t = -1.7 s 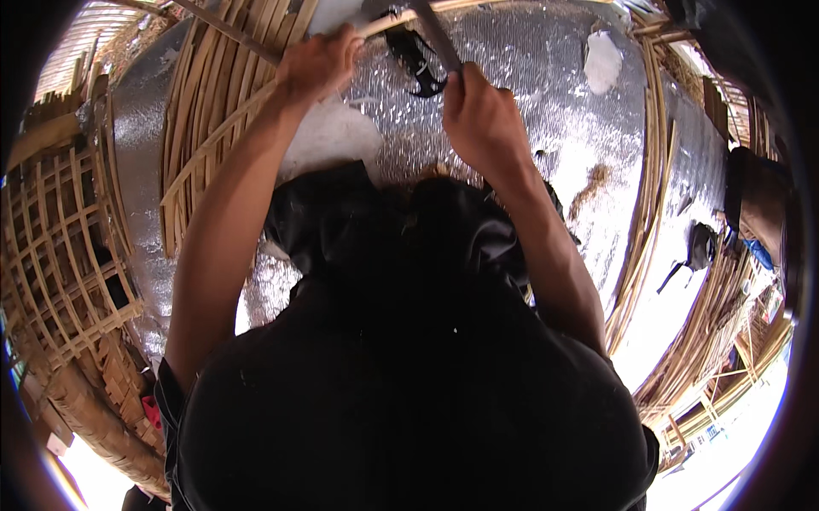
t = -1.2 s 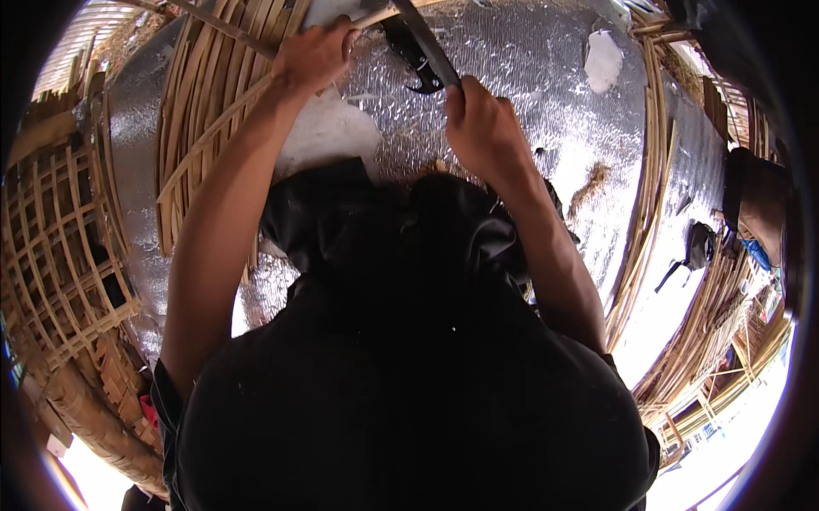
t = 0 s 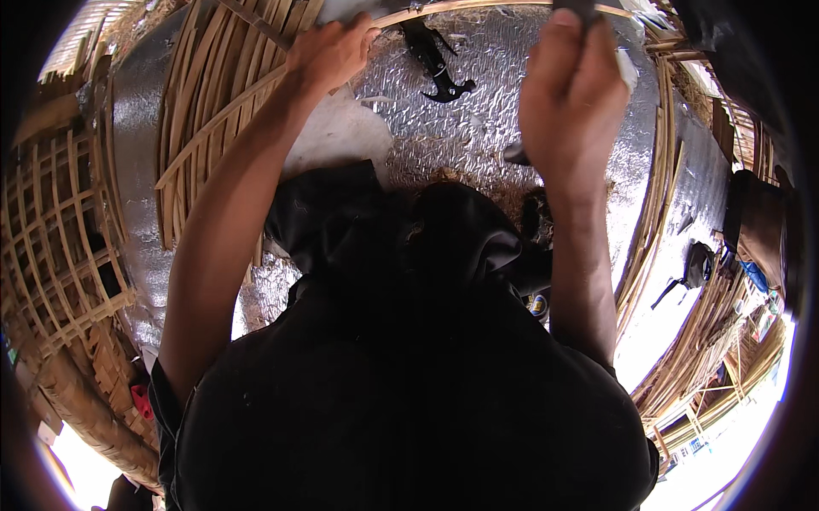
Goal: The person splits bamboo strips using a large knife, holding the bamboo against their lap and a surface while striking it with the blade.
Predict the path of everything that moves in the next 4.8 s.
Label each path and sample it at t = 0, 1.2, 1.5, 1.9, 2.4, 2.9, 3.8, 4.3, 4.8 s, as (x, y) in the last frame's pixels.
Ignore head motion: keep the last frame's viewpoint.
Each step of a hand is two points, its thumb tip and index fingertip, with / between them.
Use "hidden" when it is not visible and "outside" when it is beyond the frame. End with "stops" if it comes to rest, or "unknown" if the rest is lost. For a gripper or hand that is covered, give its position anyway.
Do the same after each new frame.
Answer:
large knife (machete): (573, 10) (517, 25) (442, 47) (582, 118) (502, 65) (462, 50) (542, 4) (497, 16) (457, 25)
long bamboo strip: (278, 77) (277, 76) (281, 71) (395, 35) (295, 92) (388, 30) (306, 91) stops
left hand: (371, 34)/(360, 28) (370, 31)/(360, 24) (377, 27)/(362, 27) (395, 44)/(376, 57) (403, 41)/(385, 47) (385, 34)/(368, 52) (414, 47)/(394, 47) stops
right hand: (546, 24)/(536, 47) (501, 64)/(506, 81) (462, 104)/(468, 113) (575, 166)/(571, 173) (518, 131)/(522, 138) (471, 108)/(473, 115) (508, 39)/(520, 50) (482, 48)/(492, 56) (473, 53)/(480, 59)

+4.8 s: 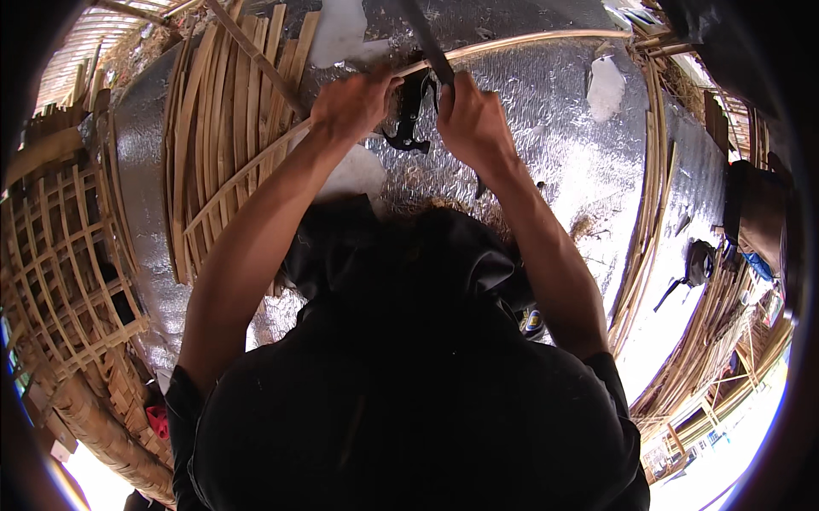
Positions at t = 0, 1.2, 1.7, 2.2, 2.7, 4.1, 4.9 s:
large knife (machete): (433, 51) (461, 63) (456, 21) (436, 66) (550, 55) (507, 90) (507, 90)
long bamboo strip: (299, 130) (303, 117) (289, 122) (295, 116) (286, 129) (271, 148) (271, 148)
black multi-tool hammer: (411, 107) (411, 107) (411, 107) (411, 107) (411, 107) (427, 152) (419, 186)
left hand: (397, 81)/(376, 79) (394, 73)/(378, 70) (382, 73)/(368, 69) (392, 73)/(375, 70) (383, 70)/(366, 70) (415, 139)/(403, 88) (400, 179)/(423, 105)
right hand: (450, 79)/(459, 83) (465, 79)/(472, 84) (453, 72)/(463, 73) (458, 92)/(469, 98) (538, 89)/(546, 99) (425, 179)/(448, 158) (417, 241)/(438, 198)

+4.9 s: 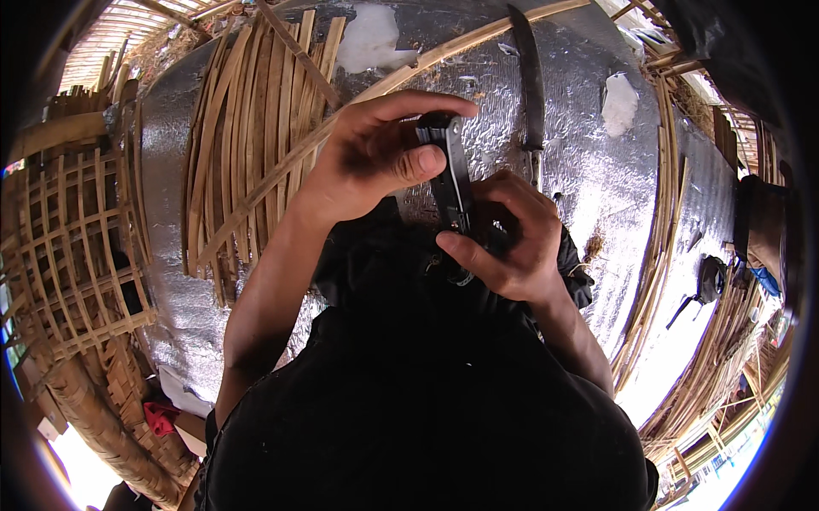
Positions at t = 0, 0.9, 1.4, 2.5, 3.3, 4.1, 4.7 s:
large knife (machete): (532, 102) (532, 102) (534, 101) (508, 91) (530, 111) (549, 122) (551, 128)
long bamboo strip: (326, 130) (326, 130) (389, 80) (330, 141) (337, 137) (399, 93) (408, 88)
black multi-tool hammer: (450, 185) (463, 188) (485, 188) stops
left hand: (441, 165)/(460, 106) (447, 175)/(453, 145) (386, 92)/(374, 81) (412, 100)/(405, 91) (414, 98)/(412, 84) (399, 80)/(399, 99) (405, 91)/(393, 88)
right hand: (446, 236)/(468, 196) (454, 217)/(464, 217) (519, 164)/(545, 146) (524, 147)/(532, 148) (514, 168)/(525, 166) (553, 172)/(556, 173) (546, 186)/(553, 188)

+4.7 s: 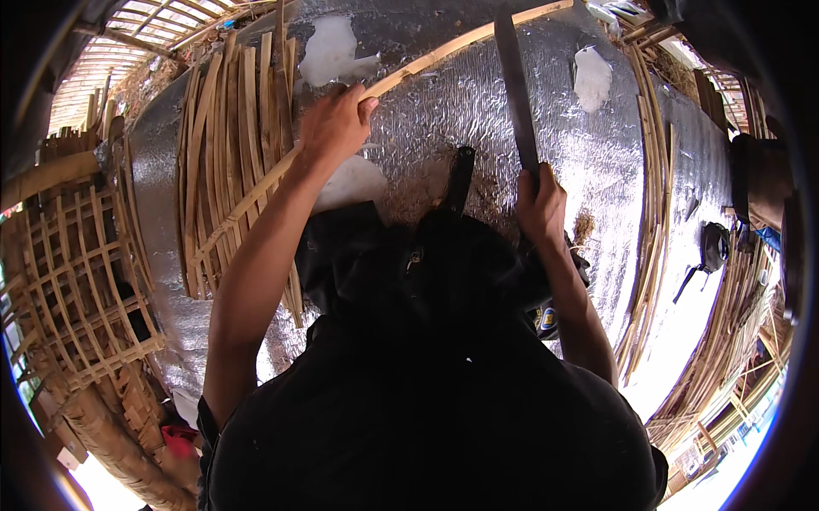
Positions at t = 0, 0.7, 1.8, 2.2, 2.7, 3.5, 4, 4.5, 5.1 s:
large knife (machete): (520, 112) (422, 72) (535, 95) (517, 102) (517, 102) (517, 102) (513, 98) (443, 74) (493, 22)
long bamboo strip: (371, 95) (312, 141) (285, 155) (273, 170) (258, 182) (292, 158) (296, 157) (305, 153) (303, 156)
black multi-tool hammer: (459, 181) (459, 181) (459, 181) (444, 172) (444, 164) (391, 116) stops
left hand: (371, 97)/(360, 96) (374, 103)/(371, 98) (369, 90)/(357, 94) (357, 83)/(346, 93) (337, 92)/(326, 100) (369, 100)/(359, 102) (371, 98)/(362, 97) (384, 97)/(373, 97) (379, 98)/(368, 97)
right hand: (524, 172)/(532, 173) (447, 109)/(455, 106) (538, 140)/(551, 144) (436, 189)/(465, 190) (479, 154)/(446, 145) (482, 126)/(516, 103) (528, 165)/(528, 172) (482, 121)/(490, 129) (463, 72)/(477, 81)

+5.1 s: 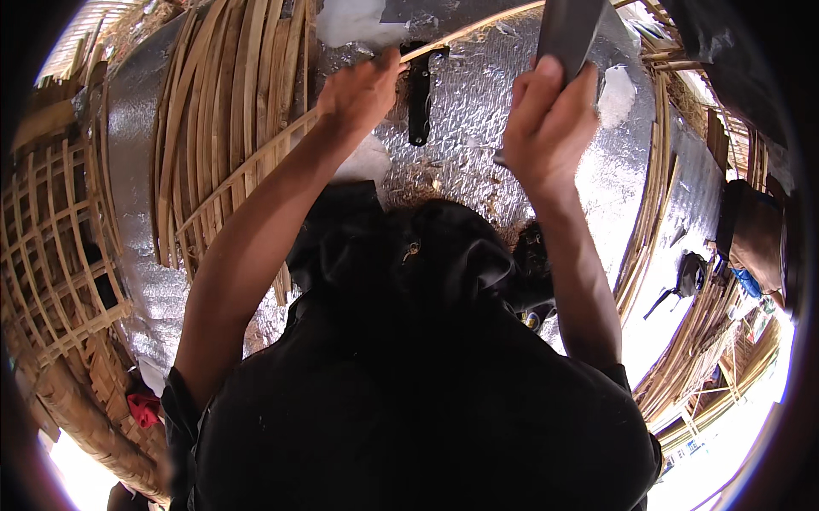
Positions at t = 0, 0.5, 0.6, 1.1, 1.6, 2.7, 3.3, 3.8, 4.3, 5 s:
large knife (machete): (569, 32) (453, 59) (483, 35) (529, 35) (449, 55) (452, 51) (481, 34) (441, 30) (435, 33) (536, 78)
long bamboo strip: (305, 121) (305, 115) (285, 129) (282, 126) (286, 120) (287, 113) (283, 115) (286, 112) (284, 114) (242, 264)
left hand: (396, 70)/(384, 66) (401, 72)/(390, 61) (395, 69)/(385, 61) (396, 66)/(387, 56) (398, 69)/(400, 51) (392, 68)/(391, 52) (387, 68)/(391, 48) (390, 63)/(384, 52) (387, 65)/(387, 45) (442, 167)/(421, 148)
right hand: (510, 68)/(519, 79) (475, 101)/(485, 105) (486, 67)/(503, 68) (490, 67)/(503, 70) (470, 98)/(479, 99) (460, 90)/(472, 96) (472, 69)/(484, 69) (456, 77)/(464, 82) (457, 88)/(467, 93) (483, 136)/(487, 120)

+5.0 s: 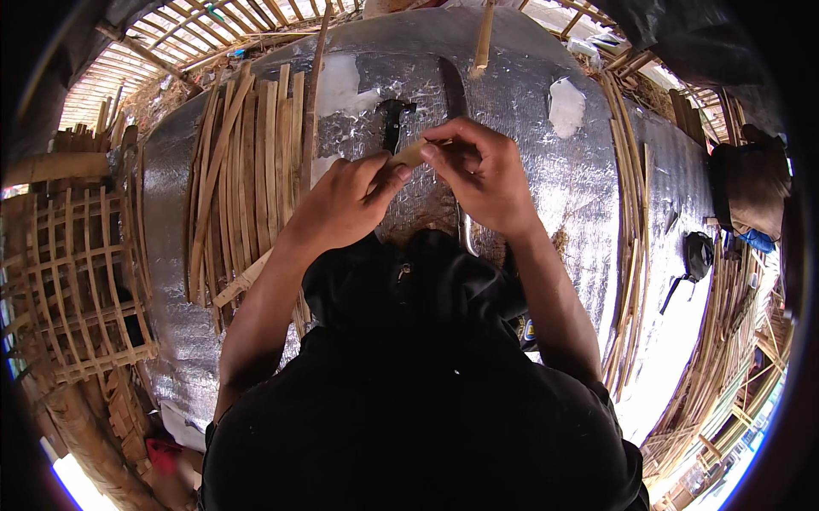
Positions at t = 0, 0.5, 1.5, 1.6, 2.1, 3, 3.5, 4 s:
large knife (machete): (454, 102) (454, 102) (419, 104) (423, 104) (430, 98) (430, 91) (409, 95) (409, 85)
long bamboo strip: (262, 266) (258, 269) (287, 188) (289, 186) (290, 182) (290, 179) (292, 182) (294, 185)
left hand: (406, 185)/(390, 176) (387, 215)/(375, 221) (384, 114)/(365, 136) (384, 114)/(365, 136) (386, 121)/(368, 142) (387, 124)/(367, 141) (387, 126)/(372, 129) (385, 132)/(373, 135)
right hand: (426, 153)/(430, 144) (427, 182)/(421, 193) (443, 154)/(451, 161) (443, 154)/(450, 162) (439, 144)/(450, 146) (431, 136)/(439, 141) (427, 133)/(437, 135) (428, 145)/(437, 146)

